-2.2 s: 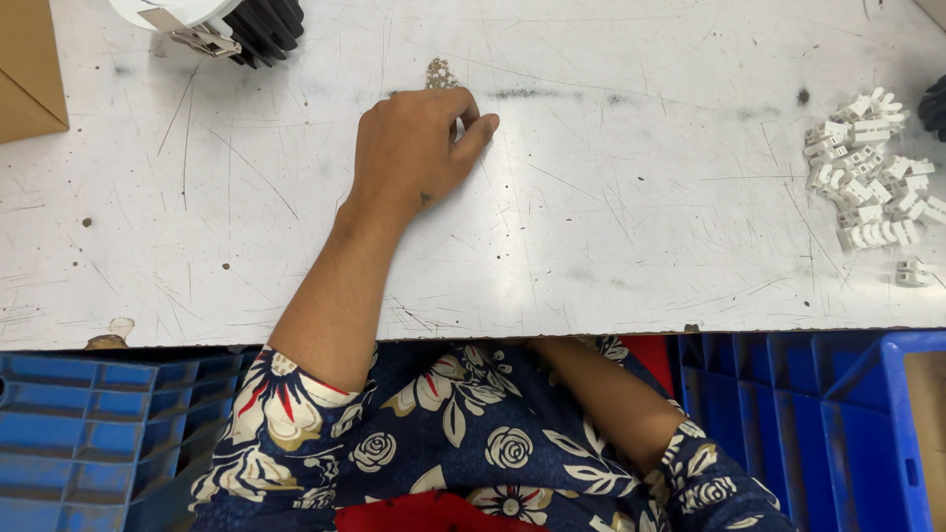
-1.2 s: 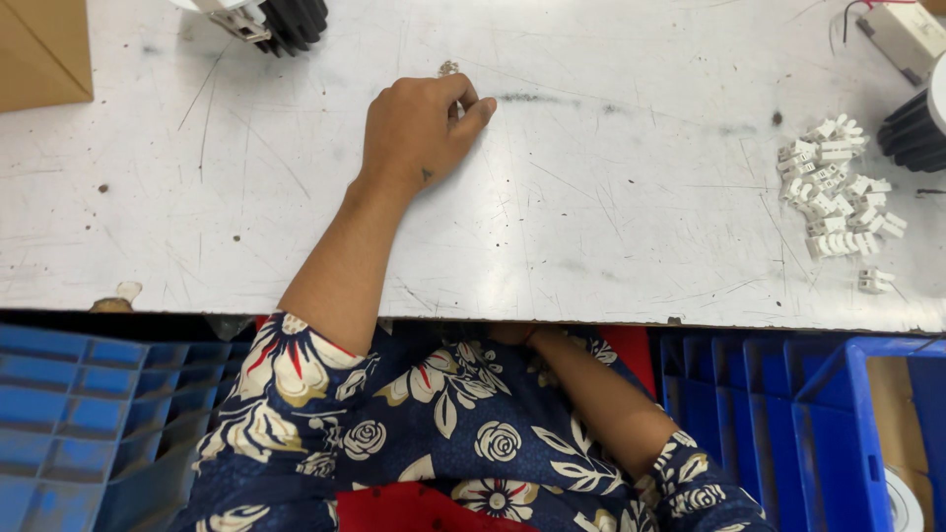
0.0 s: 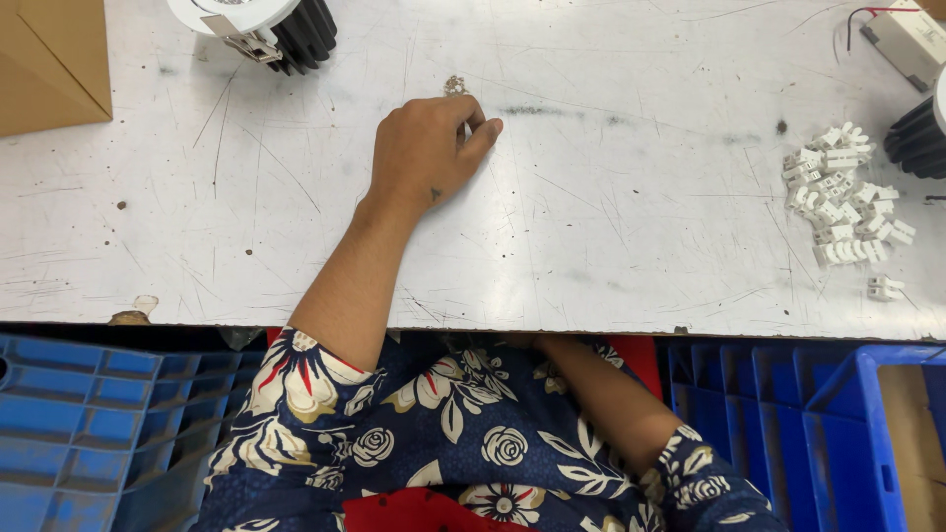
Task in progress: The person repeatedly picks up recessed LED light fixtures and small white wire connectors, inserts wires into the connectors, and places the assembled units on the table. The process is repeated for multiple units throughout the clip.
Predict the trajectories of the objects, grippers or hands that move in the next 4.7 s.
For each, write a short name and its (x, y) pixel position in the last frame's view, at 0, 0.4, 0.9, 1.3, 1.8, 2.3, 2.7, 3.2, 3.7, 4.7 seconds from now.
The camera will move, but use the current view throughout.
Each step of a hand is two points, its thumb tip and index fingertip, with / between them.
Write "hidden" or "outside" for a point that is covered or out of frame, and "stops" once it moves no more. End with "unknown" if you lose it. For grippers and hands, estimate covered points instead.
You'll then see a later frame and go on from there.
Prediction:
white recessed LED light with black finned body: (922, 130) (922, 130) (922, 130) (922, 130) (922, 130) (922, 130) (922, 130) (922, 130) (922, 130) outside
left hand: (496, 124)/(477, 141) (500, 127)/(481, 142) (500, 129)/(480, 144) (499, 131)/(481, 146) (500, 131)/(480, 146) (500, 131)/(480, 145) (500, 133)/(480, 146) (503, 133)/(483, 149) (505, 134)/(485, 147) (537, 168)/(518, 169)
right hand: (497, 312)/(498, 288) (494, 312)/(496, 287) (494, 314)/(498, 287) (492, 314)/(495, 287) (489, 318)/(490, 292) (493, 319)/(493, 294) (495, 319)/(495, 295) (497, 321)/(496, 298) (485, 339)/(479, 316) (945, 154)/outside

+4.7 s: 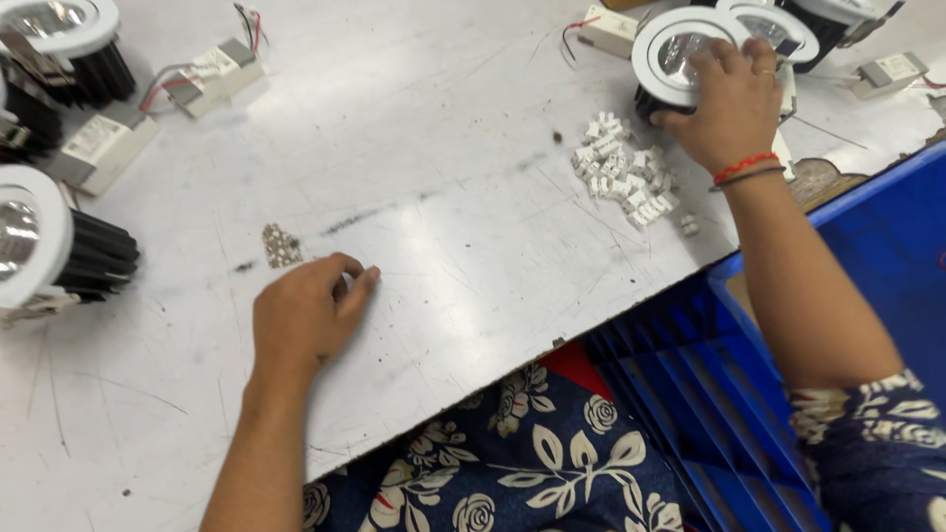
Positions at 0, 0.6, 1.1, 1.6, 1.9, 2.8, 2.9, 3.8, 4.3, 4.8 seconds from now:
white recessed LED light with black finned body: (686, 65) (449, 71) (310, 157) (204, 171) (159, 176) stops
grey and white LED driver with wires: hidden (588, 99) (441, 125) (362, 162) (336, 175) (328, 184) (328, 182) (309, 191) (307, 191) (315, 181)
small white wire connector: hidden hidden hidden hidden hidden (471, 179) (471, 178) (448, 206) (446, 214) (438, 198)
left hand: (371, 274)/(358, 280) (380, 258)/(336, 202) (334, 227)/(273, 176) (241, 220)/(181, 193) (303, 226)/(272, 196) (420, 248)/(428, 242) (420, 250)/(425, 244) (419, 214)/(417, 218) (429, 221)/(422, 224) (413, 213)/(408, 206)
right hand: (659, 112)/(689, 59) (435, 112)/(434, 66) (461, 144)/(454, 83) (421, 197)/(402, 183) (513, 149)/(527, 123) (478, 188)/(483, 174) (478, 186)/(481, 172) (460, 195)/(444, 192) (450, 202)/(460, 184) (448, 188)/(455, 179)

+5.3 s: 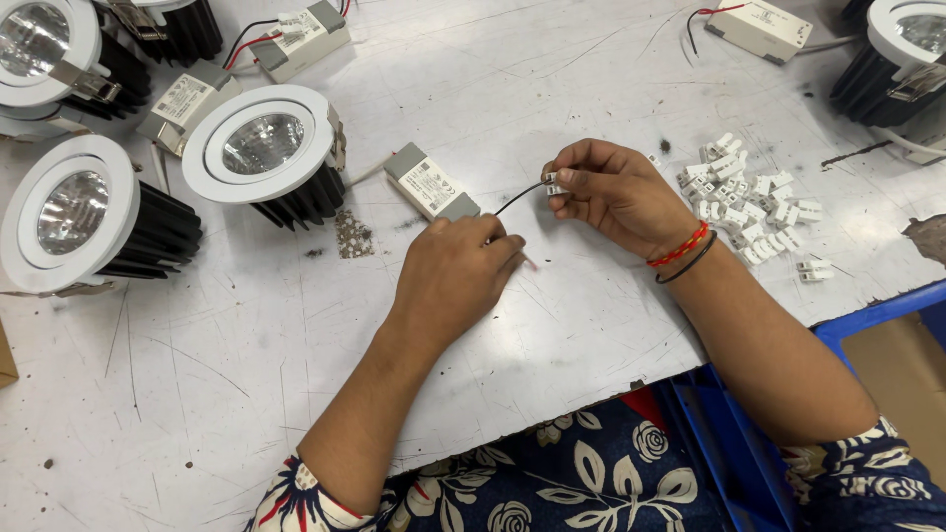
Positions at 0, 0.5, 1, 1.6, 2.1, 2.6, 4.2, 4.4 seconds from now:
small white wire connector: (554, 183) (552, 210) (546, 209) (540, 214) (535, 207) (533, 202) hidden (395, 79)
left hand: (522, 258)/(519, 249) (522, 221)/(512, 221) (524, 226)/(512, 225) (521, 226)/(511, 225) (520, 224)/(512, 220) (515, 214)/(507, 215) (519, 240)/(511, 232) (517, 244)/(511, 234)
right hand: (566, 173)/(557, 168) (562, 215)/(542, 199) (558, 215)/(541, 197) (546, 224)/(533, 203) (536, 220)/(526, 199) (547, 201)/(528, 185) (601, 168)/(589, 164) (618, 140)/(617, 133)

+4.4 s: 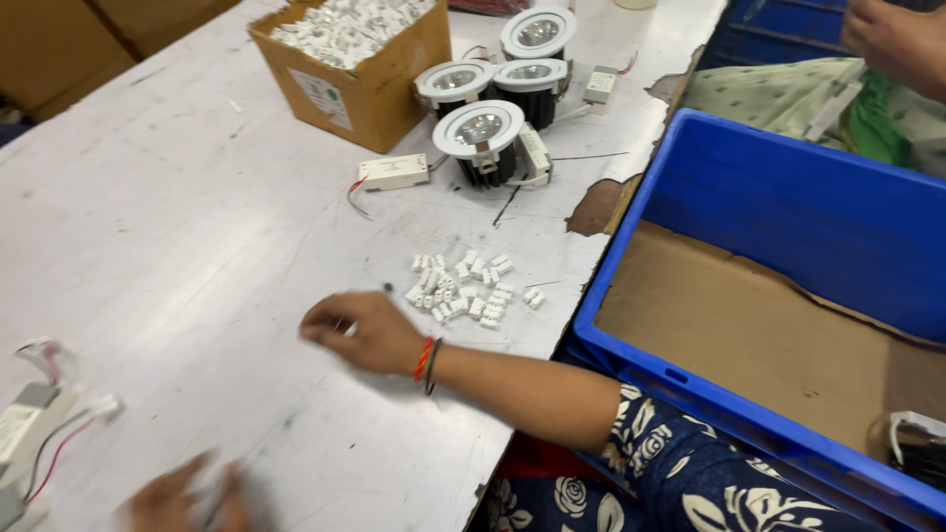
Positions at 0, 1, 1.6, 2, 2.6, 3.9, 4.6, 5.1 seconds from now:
white recessed LED light with black finned body: (454, 87) (454, 87) (322, 205) (142, 365) outside stops
grey and white LED driver with wires: (395, 173) (368, 208) (236, 328) outside outside outside outside outside
small white wire connector: (372, 323) (372, 323) (372, 323) (372, 323) (372, 323) (313, 371) hidden hidden
left hand: (305, 457)/(295, 452) (284, 463)/(275, 460) (188, 482)/(159, 482) (100, 528)/(186, 490) (227, 522)/(233, 511) (246, 483)/(236, 483) (248, 484)/(255, 524) (270, 496)/(277, 496)
right hand: (304, 334)/(305, 325) (282, 264)/(299, 262) (138, 389)/(165, 408) outside (317, 343)/(320, 333) (301, 366)/(297, 368) (317, 509)/(324, 503) (320, 462)/(328, 477)

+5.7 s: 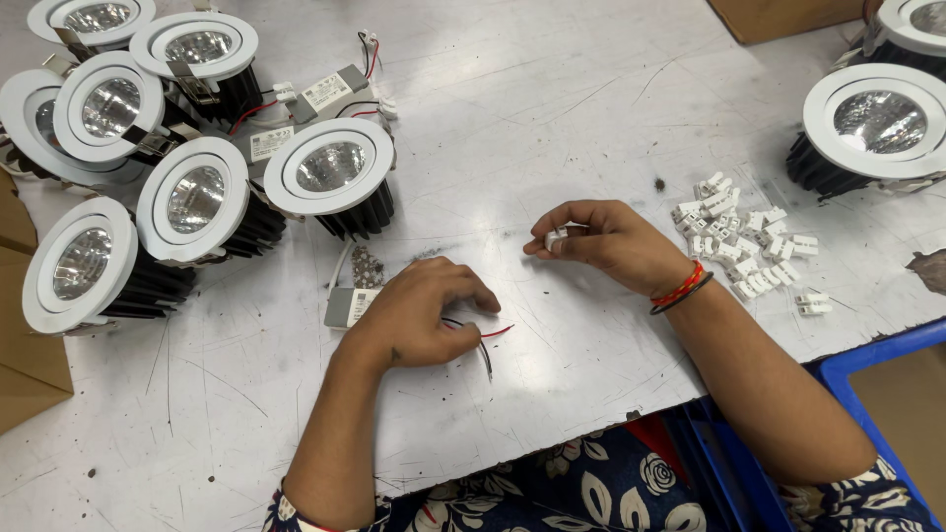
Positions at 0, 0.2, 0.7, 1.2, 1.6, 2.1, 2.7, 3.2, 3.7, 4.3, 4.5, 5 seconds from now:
grey and white LED driver with wires: (364, 307) (354, 313) (329, 329) (324, 372) (352, 344) (389, 307) stops
small white wire connector: (556, 238) (552, 233) (548, 240) (564, 212) (546, 230) (543, 228) (533, 255) (527, 258) (528, 263) (524, 257) (532, 249) (533, 250)
left hand: (472, 337)/(490, 311) (470, 382)/(491, 329) (393, 398)/(423, 367) (508, 340)/(510, 324) (507, 342)/(505, 324) (499, 302)/(511, 283) (504, 270)/(492, 272) (499, 264)/(491, 269) (505, 269)/(496, 271) (511, 270)/(500, 259) (556, 318)/(550, 310) (517, 282)/(512, 283)
right hand: (553, 249)/(537, 236) (552, 244)/(537, 231) (553, 240)/(536, 231) (563, 216)/(560, 205) (563, 226)/(554, 220) (555, 225)/(550, 213) (544, 249)/(530, 246) (540, 250)/(524, 249) (539, 253)/(525, 248) (535, 247)/(545, 238) (537, 238)/(532, 230) (541, 255)/(526, 243)

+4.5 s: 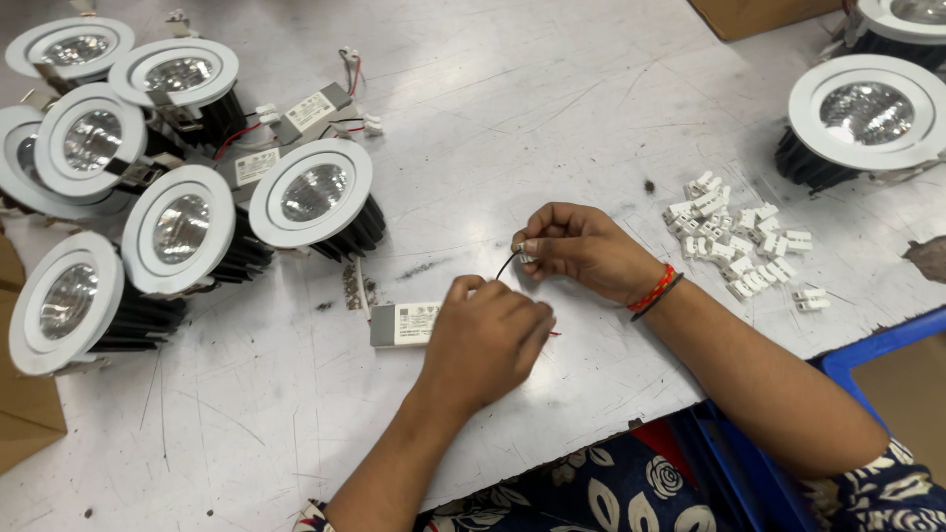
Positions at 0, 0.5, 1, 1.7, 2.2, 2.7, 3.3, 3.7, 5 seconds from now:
left hand: (554, 322)/(548, 314) (513, 288)/(508, 289) (506, 280)/(505, 279) (519, 280)/(509, 279) (516, 281)/(510, 283) (508, 279)/(502, 274) (512, 284)/(501, 279) (509, 283)/(500, 280) (537, 301)/(524, 298)
right hand: (531, 243)/(526, 235) (536, 259)/(520, 248) (538, 253)/(520, 244) (531, 255)/(523, 241) (530, 243)/(521, 241) (533, 266)/(514, 248) (534, 271)/(515, 256) (529, 270)/(509, 257) (545, 240)/(534, 251)

